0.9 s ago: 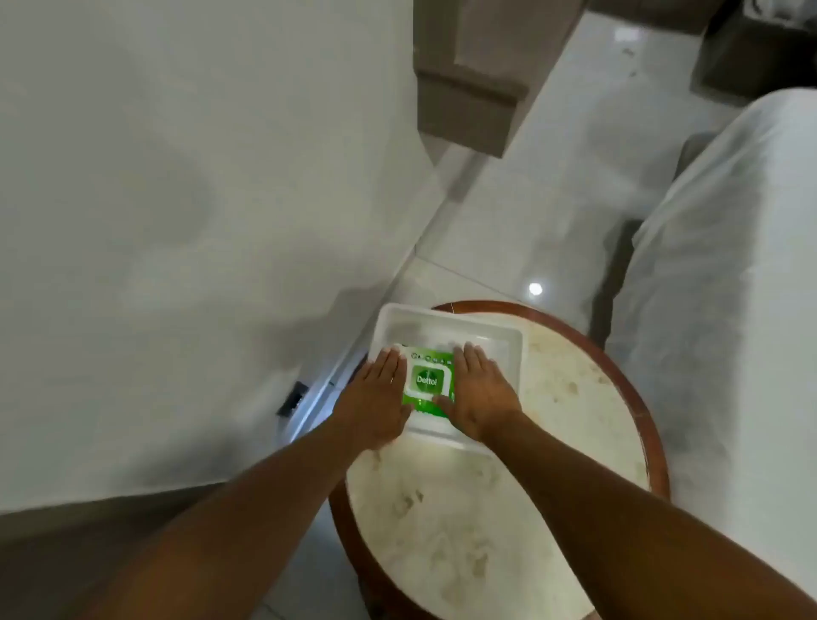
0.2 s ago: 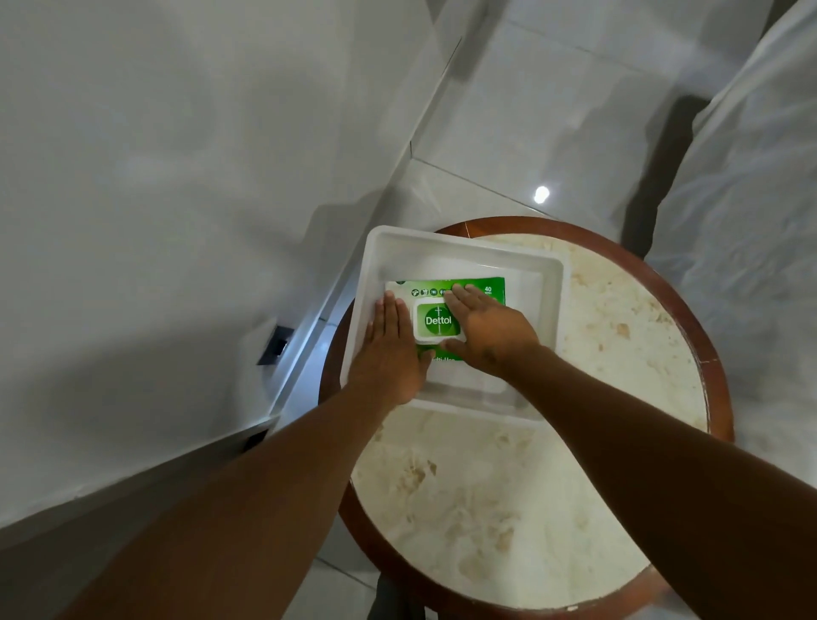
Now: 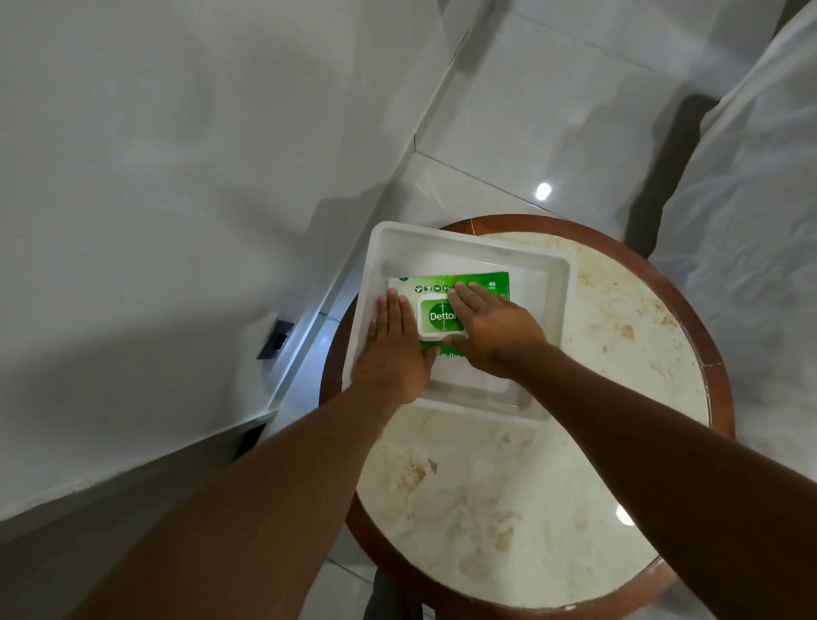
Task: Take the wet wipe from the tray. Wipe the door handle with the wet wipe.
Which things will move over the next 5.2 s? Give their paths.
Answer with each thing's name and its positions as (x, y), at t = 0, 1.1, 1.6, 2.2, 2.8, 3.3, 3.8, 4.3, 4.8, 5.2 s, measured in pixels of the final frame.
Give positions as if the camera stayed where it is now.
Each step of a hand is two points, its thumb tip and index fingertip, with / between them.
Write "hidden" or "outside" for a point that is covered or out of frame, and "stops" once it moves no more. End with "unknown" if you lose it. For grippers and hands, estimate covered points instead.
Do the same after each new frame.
white wet wipe: hidden (445, 293) (474, 362) (358, 421) hidden hidden hidden hidden hidden hidden
green Dettol wipes pack with flip lid: (446, 316) (448, 316) (447, 317) (447, 314) (415, 321) stops
right hand: (447, 333)/(453, 288) (459, 282)/(464, 293) (469, 355)/(471, 349) (462, 354)/(466, 342) unknown

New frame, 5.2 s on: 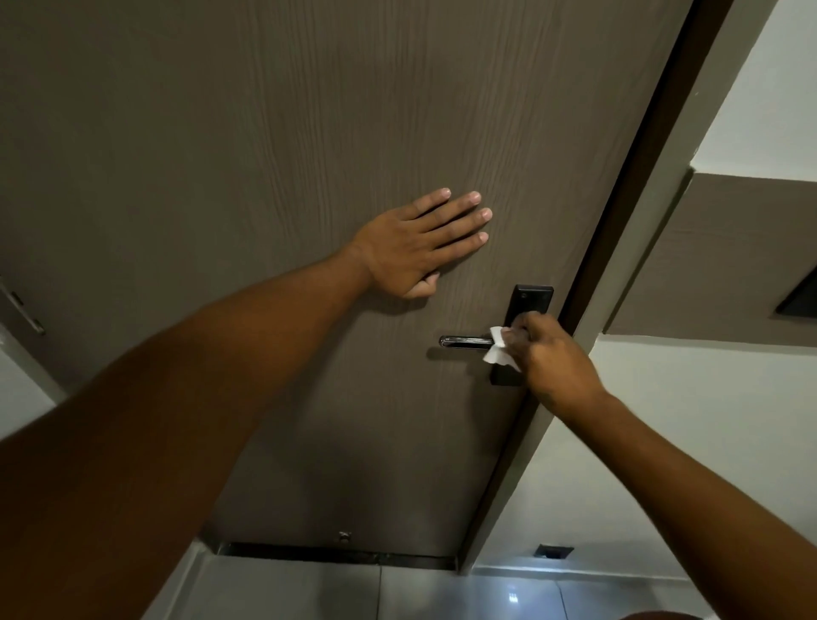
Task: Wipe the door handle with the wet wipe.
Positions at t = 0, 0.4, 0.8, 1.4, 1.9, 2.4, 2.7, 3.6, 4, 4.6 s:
white wet wipe: (500, 349) (443, 345) (439, 344) (430, 349) (517, 331) (534, 342) (533, 343) (449, 334) (532, 333) (489, 366)
right hand: (506, 352)/(498, 340) (467, 355)/(458, 347) (447, 357)/(447, 349) (439, 353)/(441, 341) (530, 331)/(536, 325) (540, 344)/(541, 343) (532, 352)/(546, 337) (450, 343)/(453, 333) (540, 342)/(545, 335) (500, 381)/(504, 378)

